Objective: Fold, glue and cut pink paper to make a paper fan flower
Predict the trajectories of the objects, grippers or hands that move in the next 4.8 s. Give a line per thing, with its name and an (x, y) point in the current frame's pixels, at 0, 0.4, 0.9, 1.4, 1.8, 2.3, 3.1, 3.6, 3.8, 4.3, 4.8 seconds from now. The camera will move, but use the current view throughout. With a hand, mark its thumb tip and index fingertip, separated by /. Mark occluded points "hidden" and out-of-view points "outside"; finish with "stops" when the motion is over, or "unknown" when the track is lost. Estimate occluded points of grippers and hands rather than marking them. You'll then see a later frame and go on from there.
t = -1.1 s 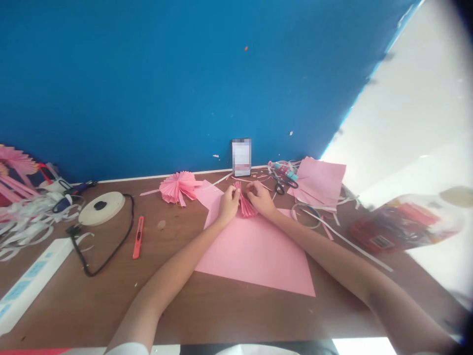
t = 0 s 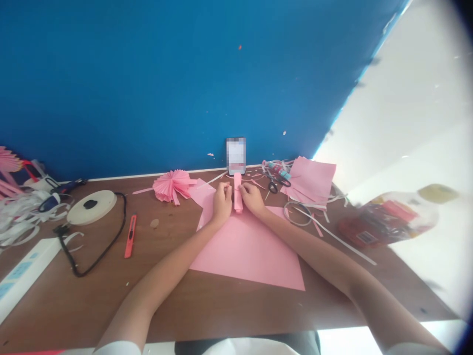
pleated pink paper bundle: (238, 193) (235, 193) (235, 192) (233, 194) (239, 194) (240, 196) (238, 204) (241, 205) (240, 203) (237, 202) (235, 200)
right hand: (241, 186)/(241, 195) (238, 188)/(239, 193) (242, 184)/(241, 189) (244, 184)/(243, 190) (246, 183)/(245, 188) (247, 181)/(249, 185) (238, 188)/(240, 192) (240, 189)/(241, 193) (241, 186)/(242, 191) (241, 184)/(242, 190) (241, 185)/(239, 186)

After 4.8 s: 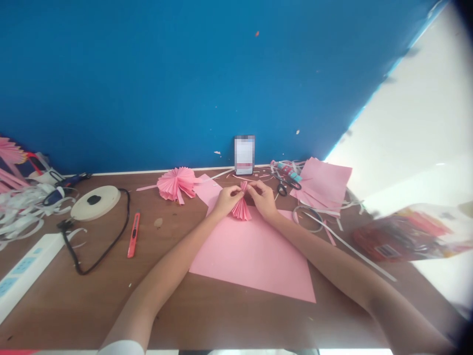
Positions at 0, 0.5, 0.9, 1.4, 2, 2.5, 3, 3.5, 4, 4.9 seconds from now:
right hand: (250, 187)/(247, 187) (246, 185)/(241, 184) (244, 182)/(242, 187) (248, 193)/(245, 194) (252, 197)/(255, 201) (250, 203)/(253, 205) (251, 206)/(255, 208) (251, 192)/(254, 194) (247, 192)/(245, 190) (246, 194)/(246, 195)

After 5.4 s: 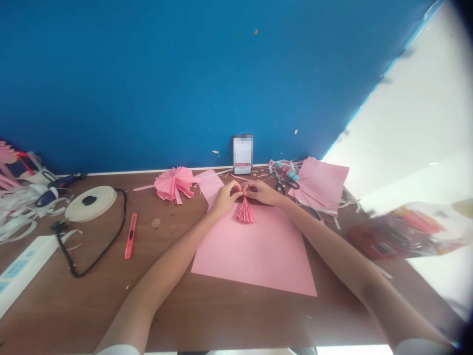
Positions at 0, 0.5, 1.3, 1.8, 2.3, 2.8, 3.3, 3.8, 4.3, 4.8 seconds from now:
left hand: (242, 193)/(240, 192) (242, 194)/(243, 192) (248, 199)/(242, 201) (241, 195)/(240, 200) (241, 195)/(240, 200) (242, 195)/(241, 200) (241, 190)/(234, 197) (229, 180)/(228, 192) (243, 199)/(242, 203) (236, 192)/(235, 195)
right hand: (243, 194)/(244, 195) (246, 192)/(246, 195) (249, 194)/(250, 195) (250, 194)/(250, 197) (253, 196)/(254, 200) (250, 197)/(249, 201) (252, 194)/(252, 198) stops

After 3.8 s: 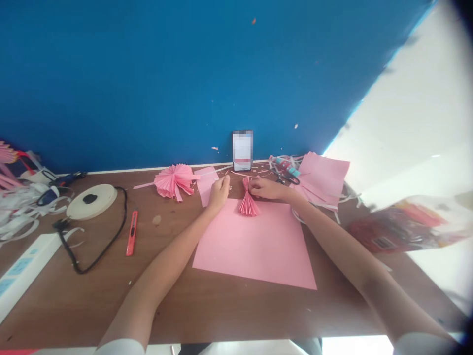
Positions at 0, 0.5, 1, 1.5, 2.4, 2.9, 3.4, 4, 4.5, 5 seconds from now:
left hand: (228, 177)/(228, 188) (243, 195)/(242, 199) (236, 188)/(235, 191) (221, 179)/(223, 181) (245, 193)/(245, 198) stops

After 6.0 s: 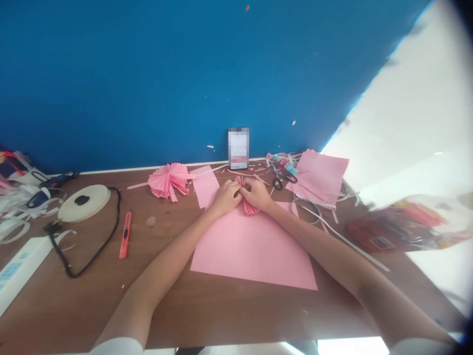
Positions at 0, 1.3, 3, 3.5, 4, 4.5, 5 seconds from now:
pleated pink paper bundle: (246, 198) (241, 194) (227, 170) (231, 181) (226, 180) (227, 173) (231, 177)
black-handled scissors: (276, 178) (276, 178) (279, 178) (278, 178) (284, 174) (293, 180) (292, 179)
left hand: (241, 192)/(244, 195) (233, 183)/(234, 182) (229, 176)/(224, 175) (242, 171)/(237, 180) (231, 179)/(228, 177) (230, 177)/(230, 175) (244, 171)/(246, 170)
right hand: (243, 189)/(246, 192) (251, 181)/(249, 173) (283, 178)/(280, 171) (281, 180)/(279, 178) (286, 175)/(288, 162) (295, 183)/(294, 177) (293, 179)/(296, 174)

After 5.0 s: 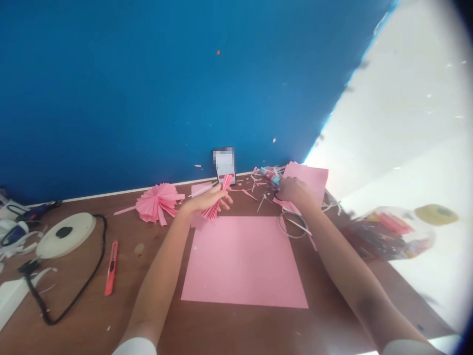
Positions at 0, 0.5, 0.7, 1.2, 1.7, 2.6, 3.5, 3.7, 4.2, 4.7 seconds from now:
pleated pink paper bundle: (219, 198) (223, 197) (222, 193) (220, 190) (224, 198) (230, 201) (229, 200) (229, 199) (226, 186) hidden
black-handled scissors: (277, 195) (278, 197) (278, 196) (255, 163) (229, 191) (235, 190) (242, 186) (242, 186) (244, 184) (241, 188)
left hand: (230, 192)/(233, 189) (233, 192)/(240, 189) (229, 187)/(235, 183) (222, 185)/(233, 183) (228, 187)/(232, 189) (234, 188)/(239, 186) (234, 198)/(238, 195) (236, 204)/(239, 193) (230, 206)/(231, 180) unknown
right hand: (280, 193)/(282, 187) (280, 196)/(279, 189) (282, 197)/(280, 189) (255, 173)/(253, 163) (231, 202)/(226, 189) (239, 200)/(235, 183) (239, 199)/(239, 181) (240, 199)/(239, 182) (240, 193)/(242, 182) (234, 199)/(240, 187)

